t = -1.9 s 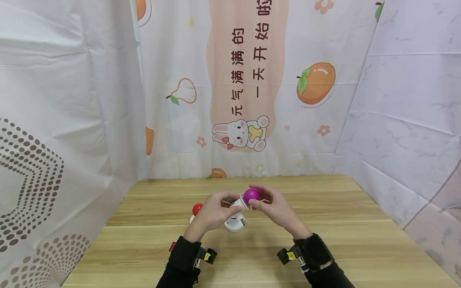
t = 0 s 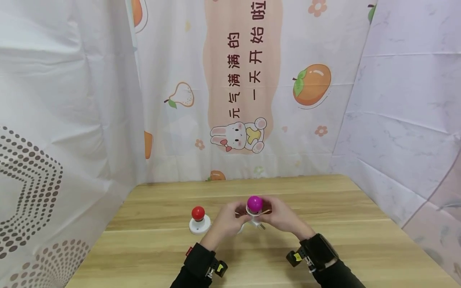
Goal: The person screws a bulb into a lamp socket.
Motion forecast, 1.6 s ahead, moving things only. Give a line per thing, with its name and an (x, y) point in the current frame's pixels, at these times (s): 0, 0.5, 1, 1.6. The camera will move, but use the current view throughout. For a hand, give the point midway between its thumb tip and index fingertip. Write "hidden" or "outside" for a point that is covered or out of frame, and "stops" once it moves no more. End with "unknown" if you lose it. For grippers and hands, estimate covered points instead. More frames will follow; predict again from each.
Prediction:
purple bulb in white plug-in socket: (254, 209) (257, 215) (261, 222) (264, 220)
left hand: (257, 215) (260, 224) (262, 232) (265, 229)
right hand: (255, 212) (260, 220) (266, 229) (269, 226)

